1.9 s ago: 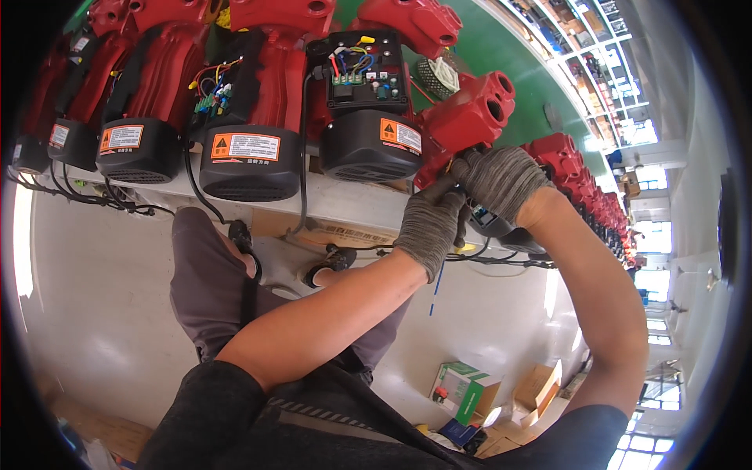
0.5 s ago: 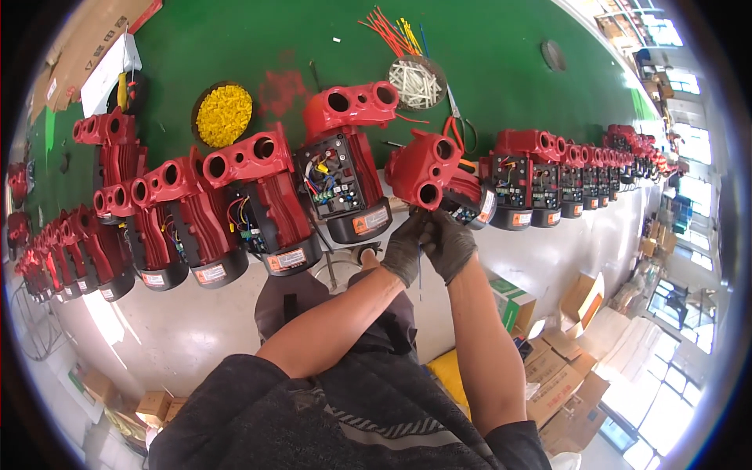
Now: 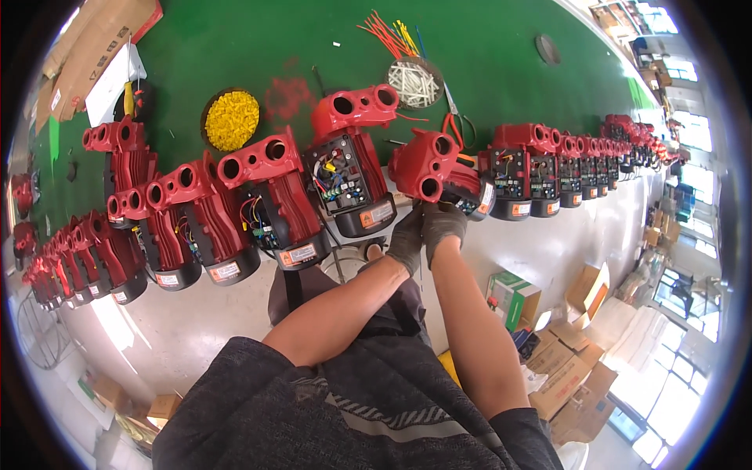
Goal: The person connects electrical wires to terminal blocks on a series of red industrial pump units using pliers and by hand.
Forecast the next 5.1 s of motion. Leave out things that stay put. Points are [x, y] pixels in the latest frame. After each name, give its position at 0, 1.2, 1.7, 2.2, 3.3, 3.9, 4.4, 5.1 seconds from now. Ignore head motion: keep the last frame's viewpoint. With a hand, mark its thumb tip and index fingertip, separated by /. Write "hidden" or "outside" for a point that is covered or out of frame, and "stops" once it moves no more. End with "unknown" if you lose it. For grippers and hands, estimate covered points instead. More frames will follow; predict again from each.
short blue wire: hidden [410, 209] [395, 210] hidden hidden [412, 228] [410, 218] hidden
left hand: [419, 206]/[431, 203] [406, 208]/[404, 194] [394, 206]/[386, 194] [400, 203]/[392, 195] [394, 203]/[389, 196] [397, 204]/[391, 201] [396, 204]/[392, 200] [391, 200]/[388, 197]
right hand: [429, 200]/[430, 206] [402, 242]/[393, 226] [378, 220]/[371, 210] [377, 218]/[374, 213] [401, 226]/[399, 196] [424, 202]/[412, 179] [405, 192]/[396, 178] [420, 201]/[403, 190]

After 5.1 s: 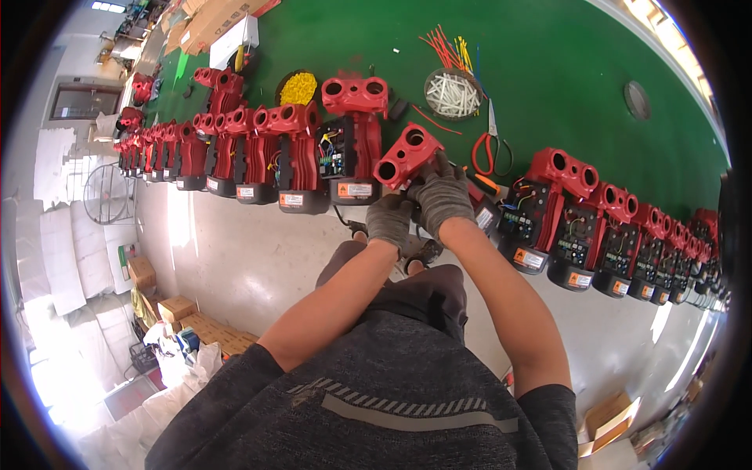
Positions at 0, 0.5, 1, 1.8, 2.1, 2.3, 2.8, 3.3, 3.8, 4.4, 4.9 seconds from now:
short blue wire: hidden hidden [421, 241] [424, 247] [433, 254] [429, 251] [417, 234] [404, 255] [385, 230] [379, 232] [330, 278]
left hand: [408, 201]/[410, 200] [409, 195]/[412, 200] [408, 205]/[411, 198] [409, 212]/[404, 203] [411, 205]/[406, 203] [407, 204]/[407, 203] [400, 219]/[401, 214] [393, 257]/[408, 242] [370, 250]/[392, 226] [365, 248]/[375, 236] [312, 272]/[325, 262]
right hand: [425, 208]/[414, 193] [422, 200]/[413, 185] [421, 195]/[414, 180] [421, 201]/[417, 186] [421, 200]/[416, 186] [420, 198]/[415, 183] [424, 214]/[421, 200] [410, 266]/[407, 256] [374, 246]/[374, 230] [379, 247]/[385, 233] [334, 284]/[338, 291]

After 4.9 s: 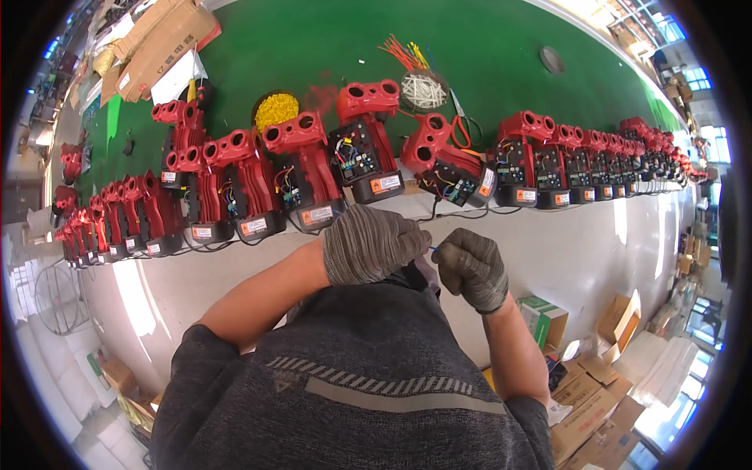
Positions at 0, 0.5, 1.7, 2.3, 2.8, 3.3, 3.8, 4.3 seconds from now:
short blue wire: [434, 248] hidden [424, 214] [432, 197] [450, 188] [454, 177] stops
left hand: [411, 253]/[422, 237] [377, 216]/[380, 207] [421, 220]/[419, 222] [432, 205]/[433, 198] [444, 197]/[441, 170] [449, 189]/[445, 164] [453, 189]/[444, 162] [458, 190]/[453, 170]
right hand: [446, 248]/[442, 258] [480, 250]/[477, 239] [436, 188]/[445, 190] [438, 175]/[444, 166] [451, 170]/[453, 171] [460, 171]/[459, 160] [457, 181]/[451, 173] [456, 177]/[447, 169]

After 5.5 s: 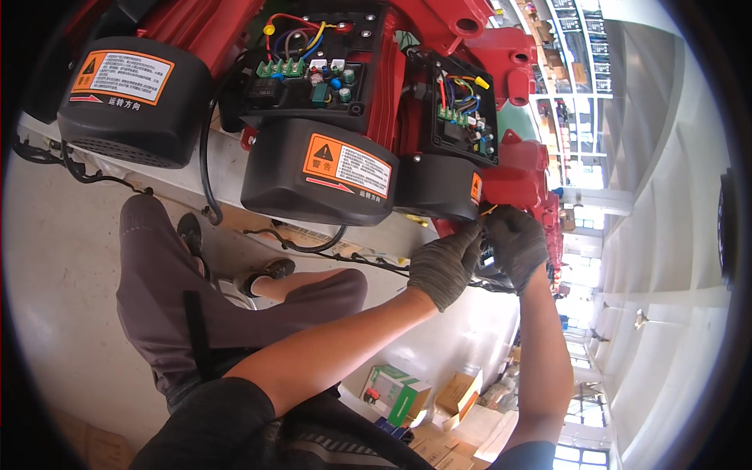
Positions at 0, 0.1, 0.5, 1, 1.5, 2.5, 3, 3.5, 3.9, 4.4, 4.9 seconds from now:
left hand: [477, 242]/[477, 223] [477, 240]/[477, 221] [479, 235]/[478, 219] [479, 234]/[477, 217] [479, 237]/[479, 218] [468, 233]/[472, 215] [478, 224]/[476, 212] [477, 222]/[476, 212] [478, 223]/[476, 215] [473, 237]/[477, 217] [476, 229]/[481, 216]
right hand: [488, 224]/[484, 219] [489, 219]/[486, 212] [509, 227]/[512, 215] [493, 237]/[495, 216] [501, 226]/[496, 212] [482, 208]/[471, 209] [495, 220]/[488, 224] [483, 248]/[489, 215] [482, 250]/[492, 213] [482, 214]/[482, 212] [501, 222]/[498, 213]

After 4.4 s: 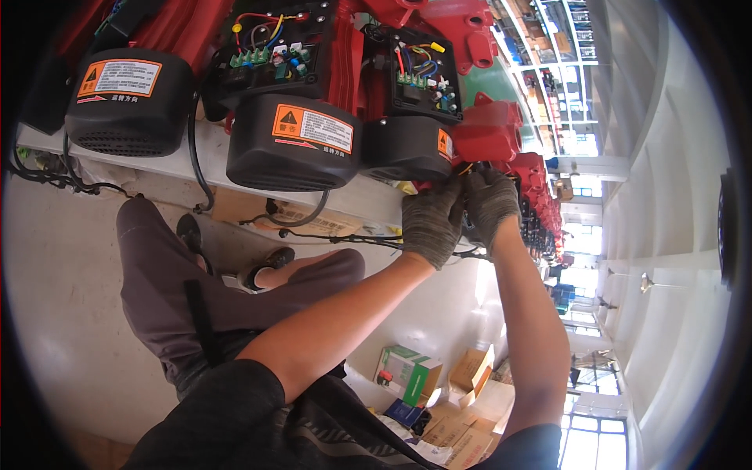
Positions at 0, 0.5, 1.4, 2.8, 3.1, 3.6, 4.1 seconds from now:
right hand: [465, 177]/[466, 176] [484, 182]/[480, 174] [474, 186]/[463, 177] [472, 188]/[471, 177] [468, 188]/[462, 178] [482, 201]/[475, 178] [474, 187]/[469, 181]

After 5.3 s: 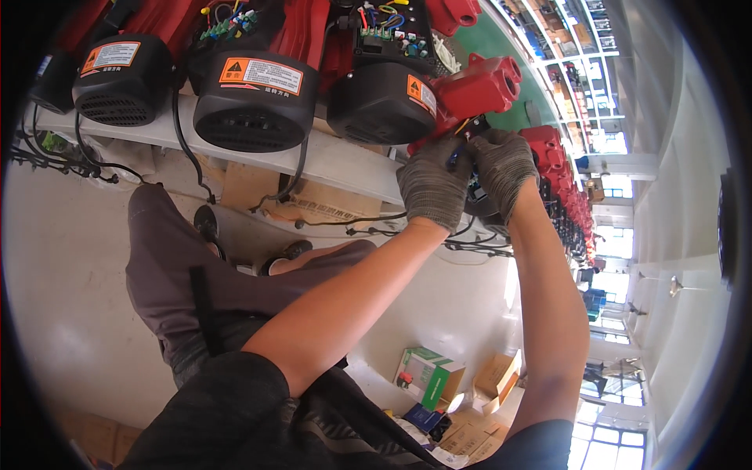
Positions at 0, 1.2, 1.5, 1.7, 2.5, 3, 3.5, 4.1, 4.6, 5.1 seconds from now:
short blue wire: [455, 157] [465, 145] [462, 143] [462, 145] [462, 152] hidden hidden [462, 155] [459, 146] [460, 148]
right hand: [472, 137]/[470, 143] [484, 153]/[477, 139] [466, 150]/[474, 141] [470, 134]/[466, 130] [478, 148]/[479, 143] [476, 143]/[472, 147] [482, 153]/[474, 141] [470, 151]/[464, 145] [482, 154]/[474, 141] [475, 151]/[474, 139]

